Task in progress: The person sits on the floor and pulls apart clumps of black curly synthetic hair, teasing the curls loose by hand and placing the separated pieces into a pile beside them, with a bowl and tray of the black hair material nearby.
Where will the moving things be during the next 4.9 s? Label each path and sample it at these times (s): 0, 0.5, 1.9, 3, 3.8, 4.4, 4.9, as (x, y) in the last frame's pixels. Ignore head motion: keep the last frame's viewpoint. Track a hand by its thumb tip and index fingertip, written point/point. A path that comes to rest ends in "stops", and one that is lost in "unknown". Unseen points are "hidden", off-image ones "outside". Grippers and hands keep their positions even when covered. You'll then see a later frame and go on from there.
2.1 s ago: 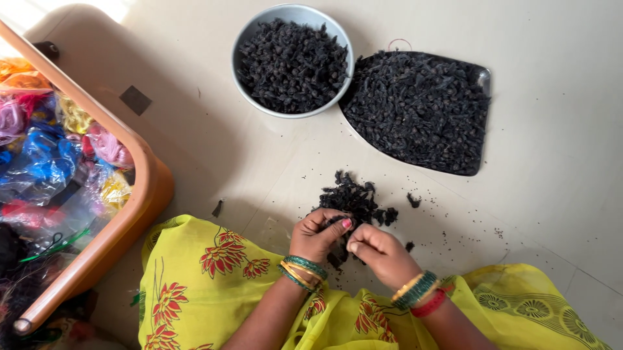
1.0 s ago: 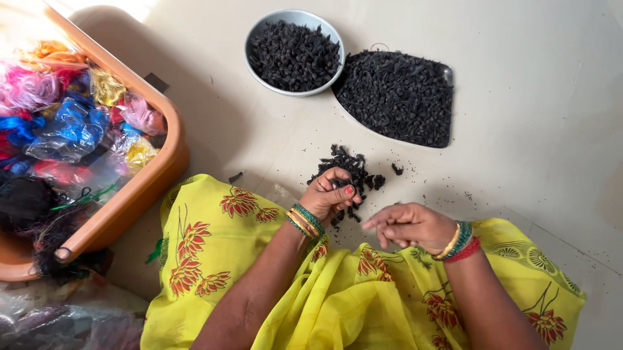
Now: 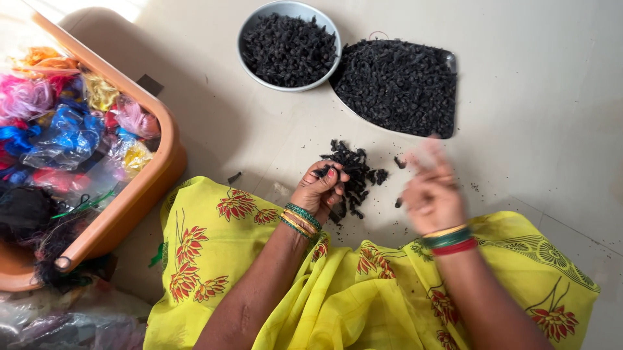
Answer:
small bunch of black curly hair: (325, 172) (330, 176) (308, 167) (342, 192) (342, 188) (334, 180) (341, 187)
left hand: (333, 170)/(336, 167) (338, 176)/(334, 170) (322, 165)/(322, 162) (358, 195)/(356, 194) (351, 188)/(351, 185) (347, 180)/(344, 179) (359, 188)/(355, 185)
right hand: (422, 181)/(430, 143) (384, 197)/(377, 153) (453, 177)/(444, 155) (391, 190)/(394, 180) (370, 190)/(367, 183) (361, 208)/(360, 209) (374, 197)/(374, 200)

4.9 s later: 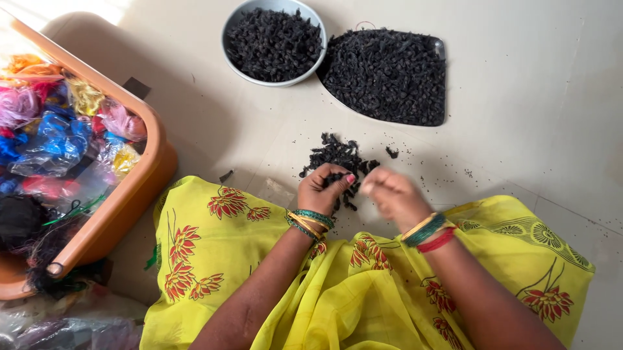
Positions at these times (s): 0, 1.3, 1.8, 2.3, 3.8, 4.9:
small bunch of black curly hair: (334, 179) (328, 176) (316, 170) (303, 160) (333, 199) (332, 194)
left hand: (352, 179)/(348, 176) (340, 177)/(337, 174) (323, 167)/(323, 161) (310, 157)/(307, 154) (345, 204)/(339, 201) (347, 196)/(342, 196)
right hand: (367, 187)/(367, 190) (354, 201)/(351, 153) (363, 192)/(349, 176) (371, 227)/(350, 225) (439, 186)/(435, 167) (389, 166)/(377, 162)

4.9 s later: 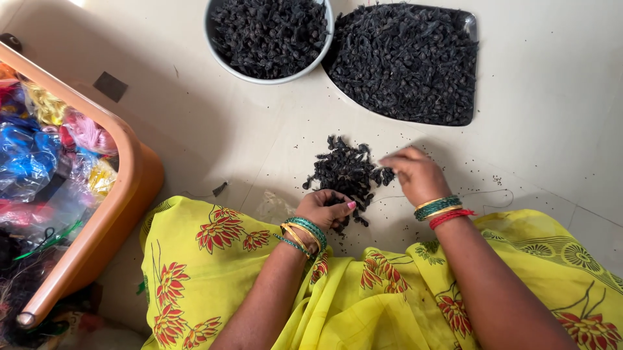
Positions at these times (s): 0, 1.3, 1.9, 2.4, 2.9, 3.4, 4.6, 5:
small bunch of black curly hair: (337, 202) (331, 191) (336, 196) (332, 189) (338, 191) (328, 186) (313, 186) (304, 184)
left hand: (353, 205)/(347, 204) (345, 193)/(342, 193) (347, 194)/(349, 192) (351, 193)/(348, 191) (354, 193)/(352, 189) (342, 186)/(341, 182) (331, 190)/(327, 185) (319, 182)/(319, 178)
right hand: (399, 170)/(385, 166) (390, 182)/(389, 177) (360, 200)/(362, 195) (382, 203)/(377, 204) (372, 190)/(368, 187) (351, 211)/(346, 214) (358, 225)/(342, 186) (417, 195)/(420, 162)

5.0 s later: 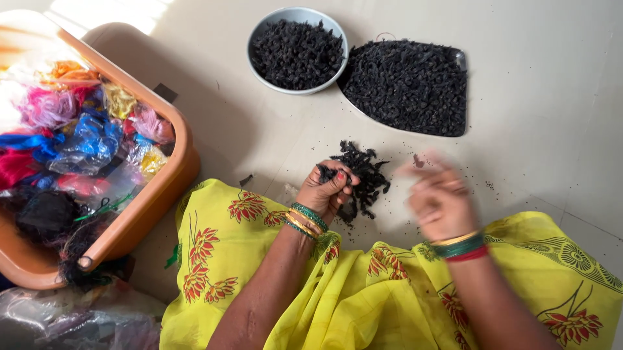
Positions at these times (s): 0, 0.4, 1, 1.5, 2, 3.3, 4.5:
small bunch of black curly hair: (329, 174) (321, 170) (333, 168) (311, 169) (354, 213) (340, 184) (335, 184)
left hand: (342, 173)/(342, 170) (335, 169)/(331, 165) (343, 170)/(342, 163) (327, 165)/(328, 163) (366, 223)/(359, 216) (354, 186)/(355, 183) (352, 187)/(352, 185)
right hand: (427, 187)/(430, 157) (400, 248)/(378, 248) (374, 202)/(351, 181) (487, 177)/(498, 157) (418, 179)/(408, 169) (365, 184)/(364, 176) (397, 194)/(391, 198)

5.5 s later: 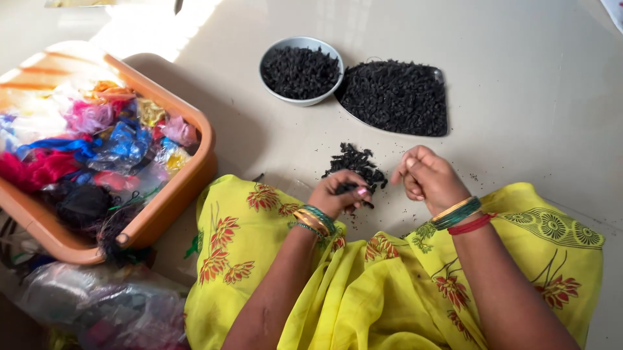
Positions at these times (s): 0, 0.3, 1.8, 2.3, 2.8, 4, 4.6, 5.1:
small bunch of black curly hair: (347, 189) (329, 179) (339, 186) (341, 195) (344, 189) (332, 174) (316, 168) (348, 205)
left hand: (364, 193)/(363, 189) (347, 180)/(342, 176) (354, 187)/(353, 187) (357, 195)/(353, 196) (358, 189)/(356, 187) (346, 177)/(344, 174) (330, 164)/(331, 163) (356, 210)/(353, 207)
right hand: (409, 163)/(405, 166) (408, 169)/(402, 171) (472, 171)/(466, 154) (431, 168)/(424, 156) (372, 174)/(362, 170) (363, 201)/(351, 168) (427, 164)/(438, 172) (445, 184)/(430, 173)

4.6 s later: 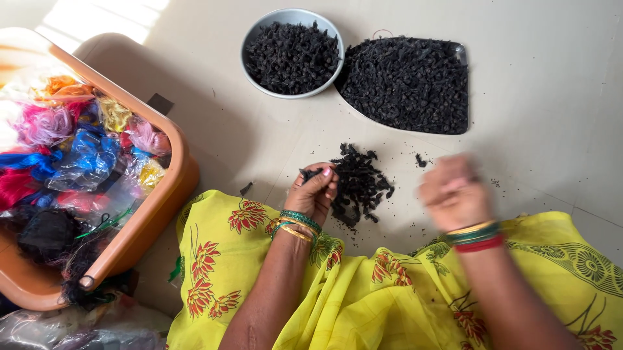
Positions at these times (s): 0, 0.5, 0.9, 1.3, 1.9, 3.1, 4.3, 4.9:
small bunch of black curly hair: (311, 175) (350, 209) (345, 199) (342, 195) (336, 189) (344, 187) (355, 197) (335, 189)
left hand: (327, 170)/(329, 167) (359, 215)/(356, 211) (362, 202)/(357, 202) (356, 196)/(353, 195) (351, 187)/(350, 187) (361, 190)/(356, 188) (373, 205)/(370, 202) (356, 192)/(349, 188)
right hand: (449, 176)/(463, 187) (462, 182)/(445, 169) (388, 182)/(375, 177) (386, 188)/(378, 183) (397, 185)/(392, 175) (398, 184)/(393, 188) (412, 177)/(404, 175) (370, 217)/(368, 159)

